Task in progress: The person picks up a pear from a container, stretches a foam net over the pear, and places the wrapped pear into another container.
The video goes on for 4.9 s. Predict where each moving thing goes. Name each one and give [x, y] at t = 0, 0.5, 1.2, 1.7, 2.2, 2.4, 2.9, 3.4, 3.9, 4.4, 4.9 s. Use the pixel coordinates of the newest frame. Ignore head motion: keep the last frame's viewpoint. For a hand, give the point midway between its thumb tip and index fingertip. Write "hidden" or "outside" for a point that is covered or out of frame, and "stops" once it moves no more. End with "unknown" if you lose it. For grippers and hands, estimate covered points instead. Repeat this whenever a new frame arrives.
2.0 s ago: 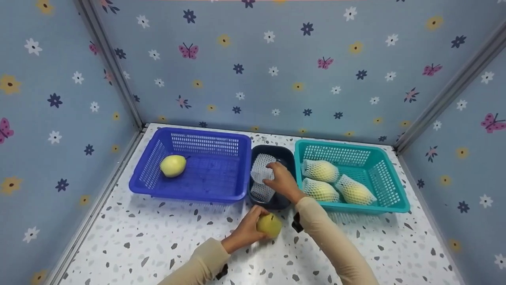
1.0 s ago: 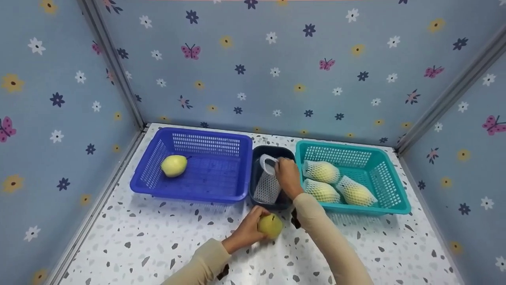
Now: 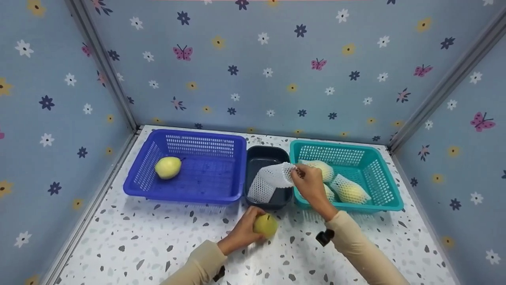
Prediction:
white foam net sleeve: [276, 175] [278, 190] [273, 197] [267, 199] [275, 212] [267, 214] [267, 209] [268, 216] [268, 220] [267, 223] [268, 224]
left hand: [259, 222] [256, 202] [245, 184] [252, 184] [260, 191] [259, 191] [258, 195] [255, 199] [251, 203] [248, 208] [249, 208]
right hand: [287, 167] [292, 182] [285, 190] [280, 185] [267, 194] [265, 194] [265, 194] [266, 202] [270, 207] [270, 209] [272, 211]

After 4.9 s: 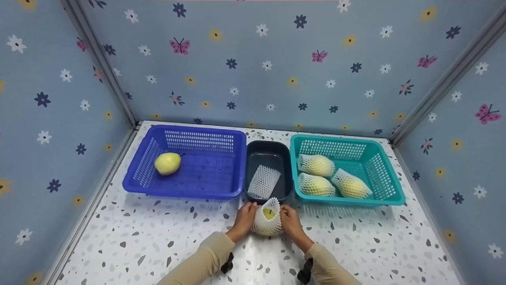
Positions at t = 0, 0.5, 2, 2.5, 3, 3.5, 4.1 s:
yellow pear: [267, 221] [267, 221] [269, 216] [271, 214] [270, 213] [270, 208] [268, 208]
white foam net sleeve: [268, 219] [267, 220] [269, 214] [270, 214] [270, 213] [272, 208] [269, 206]
right hand: [272, 206] [272, 206] [269, 200] [269, 197] [279, 195] [266, 206] [263, 204]

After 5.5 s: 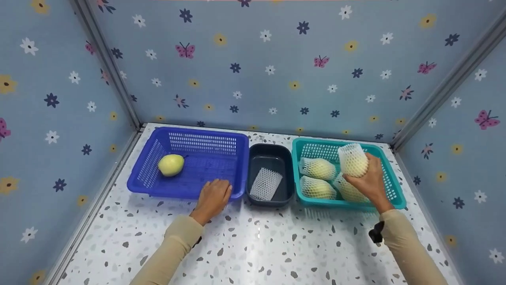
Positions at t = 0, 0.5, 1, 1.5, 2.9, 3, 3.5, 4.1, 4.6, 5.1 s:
yellow pear: [354, 163] [366, 163] [362, 166] [356, 165] [362, 169] stops
white foam net sleeve: [353, 160] [364, 161] [360, 164] [354, 163] [362, 168] stops
left hand: [224, 185] [223, 186] [223, 185] [223, 186] [223, 185] [223, 185] [223, 185] [223, 187] [211, 173] [175, 144]
right hand: [347, 161] [362, 160] [360, 165] [354, 165] [323, 169] [315, 174] [298, 189] stops

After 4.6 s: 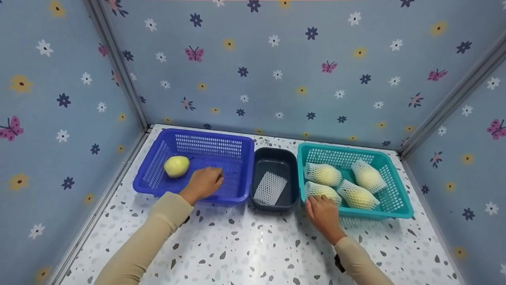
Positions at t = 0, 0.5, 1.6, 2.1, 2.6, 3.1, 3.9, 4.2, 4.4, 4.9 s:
yellow pear: [176, 166] [176, 166] [182, 165] [185, 164] [200, 157] [222, 159] [265, 183] [270, 193] [271, 196] [274, 199]
left hand: [216, 176] [181, 146] [174, 162] [178, 162] [194, 156] [217, 157] [256, 180] [262, 189] [263, 193] [267, 195]
right hand: [302, 198] [302, 197] [303, 198] [303, 197] [303, 199] [303, 198] [303, 198] [303, 197] [302, 194] [279, 193]

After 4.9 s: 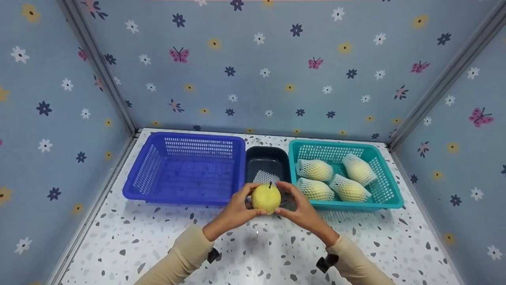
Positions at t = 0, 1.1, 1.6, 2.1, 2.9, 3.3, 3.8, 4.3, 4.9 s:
yellow pear: [266, 198] [265, 220] [263, 227] [263, 230] stops
white foam net sleeve: [266, 177] [266, 177] [266, 177] [266, 177] [266, 177] [260, 186] [260, 184] stops
left hand: [260, 194] [260, 217] [259, 225] [258, 229] stops
right hand: [272, 191] [262, 214] [262, 222] [262, 226] [258, 188] [253, 189] [253, 187] [258, 187] [262, 169]

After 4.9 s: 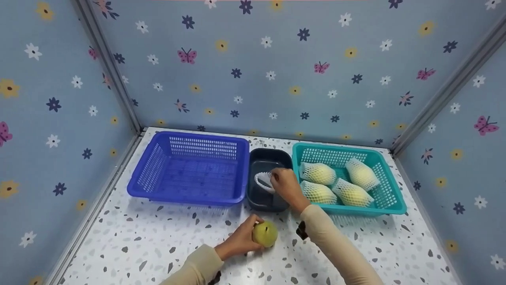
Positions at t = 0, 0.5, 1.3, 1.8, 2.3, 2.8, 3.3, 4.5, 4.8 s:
white foam net sleeve: [265, 182] [274, 184] [284, 201] [280, 203] [275, 204] [277, 212] [276, 221] [268, 226] [267, 229]
left hand: [257, 231] [258, 232] [258, 214] [255, 196] [253, 189] [263, 193] [262, 199] [257, 206] [254, 212]
right hand: [266, 171] [279, 172] [294, 190] [292, 189] [287, 195] [282, 193] [269, 202] [268, 211] [268, 213]

